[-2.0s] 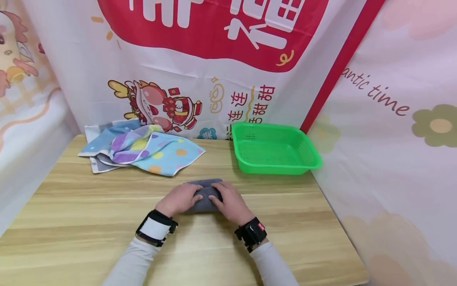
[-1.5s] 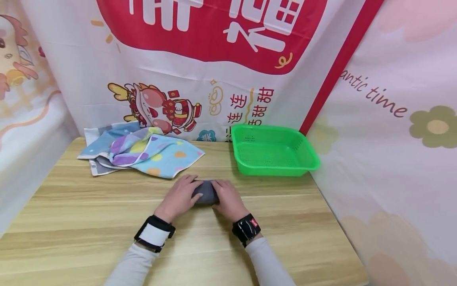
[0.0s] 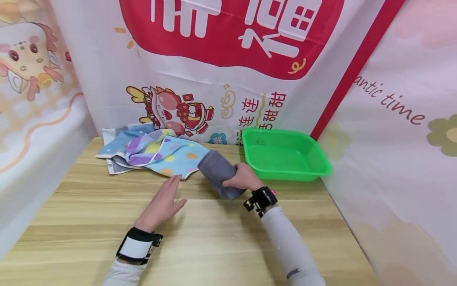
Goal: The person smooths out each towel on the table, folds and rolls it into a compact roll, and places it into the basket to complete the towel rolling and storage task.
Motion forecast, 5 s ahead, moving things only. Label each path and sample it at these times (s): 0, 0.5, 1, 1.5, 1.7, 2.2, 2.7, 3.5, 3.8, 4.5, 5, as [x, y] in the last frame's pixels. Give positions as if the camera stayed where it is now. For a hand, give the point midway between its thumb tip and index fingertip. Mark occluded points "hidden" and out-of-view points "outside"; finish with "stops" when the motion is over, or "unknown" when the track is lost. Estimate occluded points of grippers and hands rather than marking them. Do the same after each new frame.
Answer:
dark gray towel: [221, 174] [250, 140] [261, 138] [257, 149] stops
colorful polka-dot towel: [164, 153] [164, 153] [164, 153] [164, 153] [164, 153] [164, 153] [164, 153] [170, 154] [170, 154] [192, 166] [190, 182]
left hand: [180, 187] [171, 198] [168, 199] [168, 201] [166, 201] [165, 202] [163, 188] [148, 163] [147, 161] [191, 169] [200, 203]
right hand: [224, 179] [250, 146] [261, 142] [255, 151] [254, 152] [253, 146] [242, 137] [221, 199] [221, 205] [223, 203] [212, 197]

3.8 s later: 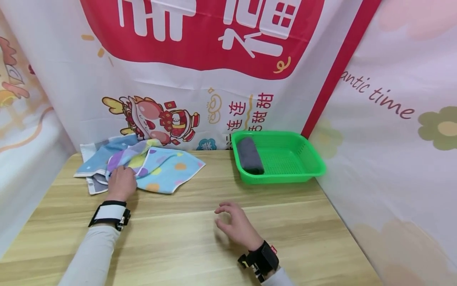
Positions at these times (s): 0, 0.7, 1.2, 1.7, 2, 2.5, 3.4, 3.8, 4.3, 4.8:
colorful polka-dot towel: [154, 166] [177, 180] [177, 196] [174, 196] [172, 198] [174, 217] [183, 219] [185, 224] [185, 223] [186, 228]
left hand: [130, 175] [176, 183] [189, 218] [157, 204] [152, 212] [157, 219] [152, 209] [144, 213] [144, 202] [138, 200]
right hand: [213, 217] [215, 214] [202, 209] [186, 213] [203, 202] [192, 216] [244, 206] [260, 230] [230, 200] [233, 200]

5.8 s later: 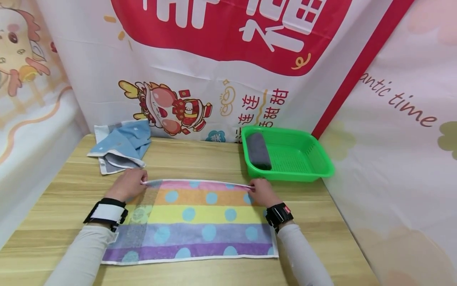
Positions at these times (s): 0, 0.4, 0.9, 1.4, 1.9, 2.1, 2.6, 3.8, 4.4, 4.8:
colorful polka-dot towel: [194, 219] [194, 219] [195, 217] [200, 205] [202, 199] [204, 204] [203, 207] [203, 214] stops
left hand: [143, 183] [143, 180] [142, 176] [142, 165] [143, 169] [143, 186] [134, 207] [131, 241] [145, 221] [153, 210]
right hand: [245, 190] [248, 190] [256, 183] [264, 171] [266, 176] [263, 192] [267, 211] [267, 225] [260, 210] [246, 207]

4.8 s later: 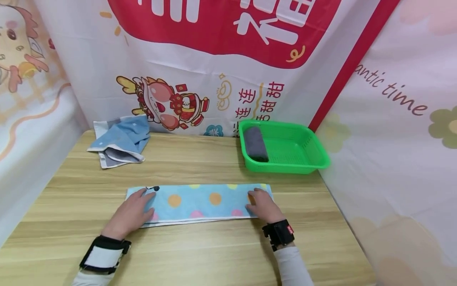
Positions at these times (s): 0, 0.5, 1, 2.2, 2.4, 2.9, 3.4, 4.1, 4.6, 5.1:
colorful polka-dot towel: [200, 203] [208, 195] [216, 191] [218, 191] [217, 191] [218, 192] [225, 191] [230, 194] [229, 192] [221, 192]
left hand: [152, 202] [164, 190] [173, 186] [173, 186] [174, 186] [169, 191] [177, 191] [187, 193] [194, 193] [200, 185]
right hand: [243, 199] [251, 196] [258, 193] [278, 195] [276, 197] [280, 182] [281, 174] [264, 166] [247, 160] [225, 159]

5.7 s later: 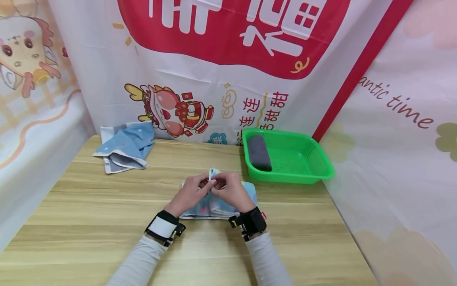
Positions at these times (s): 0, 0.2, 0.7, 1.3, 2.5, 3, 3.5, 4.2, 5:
colorful polka-dot towel: [217, 200] [218, 200] [216, 195] [214, 200] [205, 189] [207, 191] [207, 187] [209, 184] [207, 179]
left hand: [212, 183] [210, 185] [195, 176] [176, 195] [209, 208] [200, 200] [203, 212] [204, 201] [200, 198]
right hand: [206, 184] [208, 189] [233, 192] [231, 200] [216, 209] [206, 215] [207, 213] [210, 204] [210, 199]

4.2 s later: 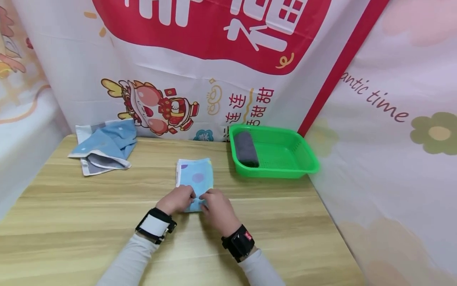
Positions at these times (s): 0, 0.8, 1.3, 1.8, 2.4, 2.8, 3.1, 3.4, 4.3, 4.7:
colorful polka-dot towel: [196, 183] [194, 178] [195, 174] [197, 175] [196, 179] [196, 180] [196, 189] [194, 188] [196, 189] [186, 187]
left hand: [191, 200] [187, 198] [187, 192] [192, 188] [195, 185] [192, 187] [194, 188] [196, 184] [191, 189] [183, 176]
right hand: [197, 203] [197, 198] [199, 194] [197, 190] [201, 191] [193, 190] stops

